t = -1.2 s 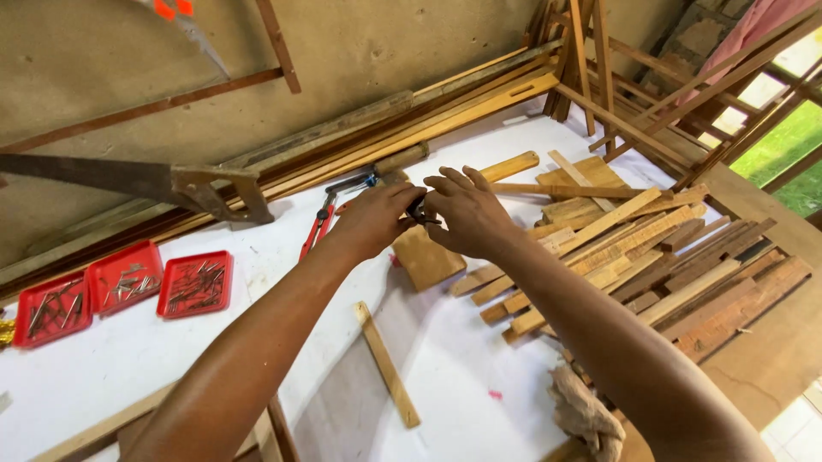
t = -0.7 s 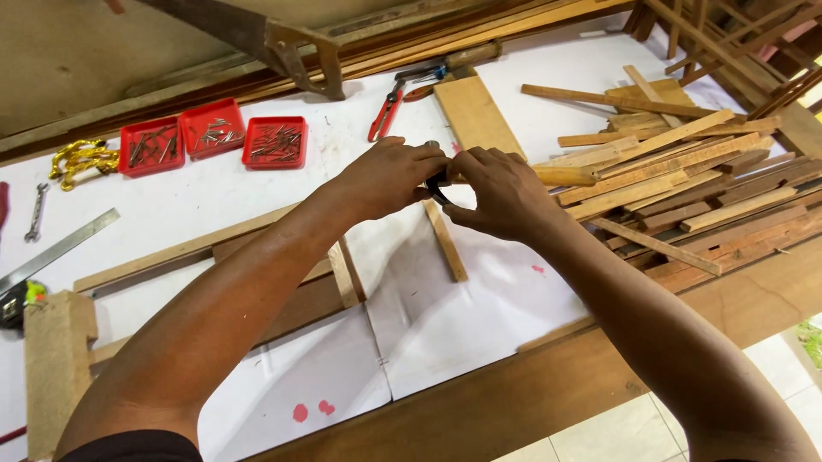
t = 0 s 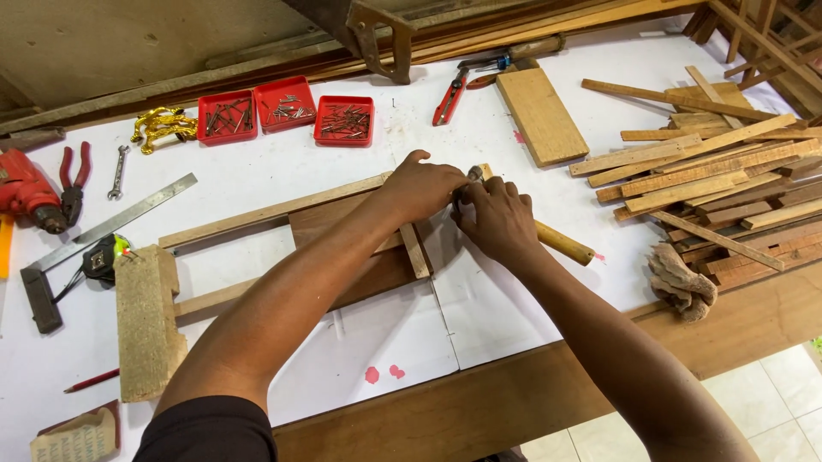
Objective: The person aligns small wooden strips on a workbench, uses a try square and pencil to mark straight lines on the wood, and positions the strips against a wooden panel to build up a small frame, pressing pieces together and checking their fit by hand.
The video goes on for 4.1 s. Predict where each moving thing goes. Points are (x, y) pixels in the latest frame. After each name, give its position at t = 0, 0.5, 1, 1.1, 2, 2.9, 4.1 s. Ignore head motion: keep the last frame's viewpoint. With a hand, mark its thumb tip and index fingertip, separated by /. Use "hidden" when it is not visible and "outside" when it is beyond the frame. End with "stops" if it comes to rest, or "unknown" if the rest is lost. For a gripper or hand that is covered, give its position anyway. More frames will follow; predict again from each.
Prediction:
black and neon yellow tape measure: (104, 258) (104, 258) (104, 258) (104, 258) (104, 258) (104, 258) (60, 225)
left hand: (447, 196)/(463, 192) (381, 181)/(387, 160) (381, 198)/(379, 179) (382, 197)/(379, 179) (385, 191)/(383, 179) (250, 207)/(244, 180) (65, 248)/(58, 206)
right hand: (458, 220)/(467, 199) (415, 194)/(422, 175) (393, 184)/(402, 180) (392, 185)/(405, 186) (392, 182)/(401, 184) (250, 194)/(260, 182) (102, 203)/(105, 206)

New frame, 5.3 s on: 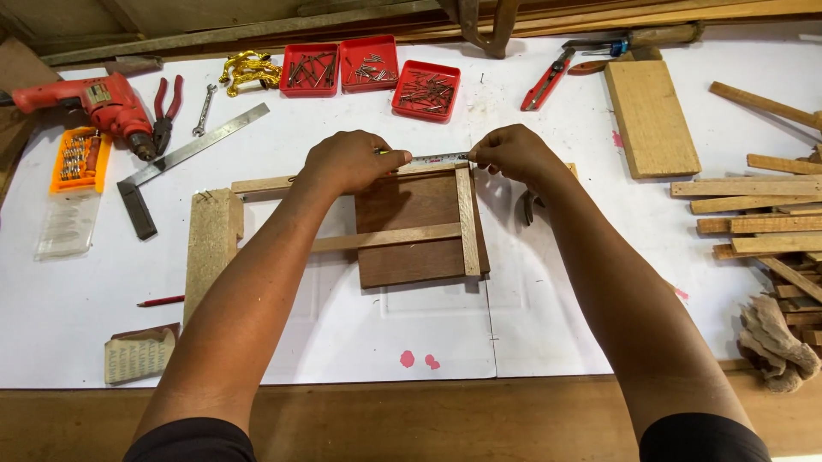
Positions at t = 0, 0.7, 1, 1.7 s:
black and neon yellow tape measure: (380, 155) (383, 147) (357, 145) (317, 148)
left hand: (411, 158)/(387, 163) (415, 150)/(394, 154) (378, 162)/(363, 135) (333, 168)/(324, 128)
right hand: (475, 155)/(475, 157) (448, 145)/(447, 146) (374, 146)/(371, 133) (335, 150)/(337, 129)

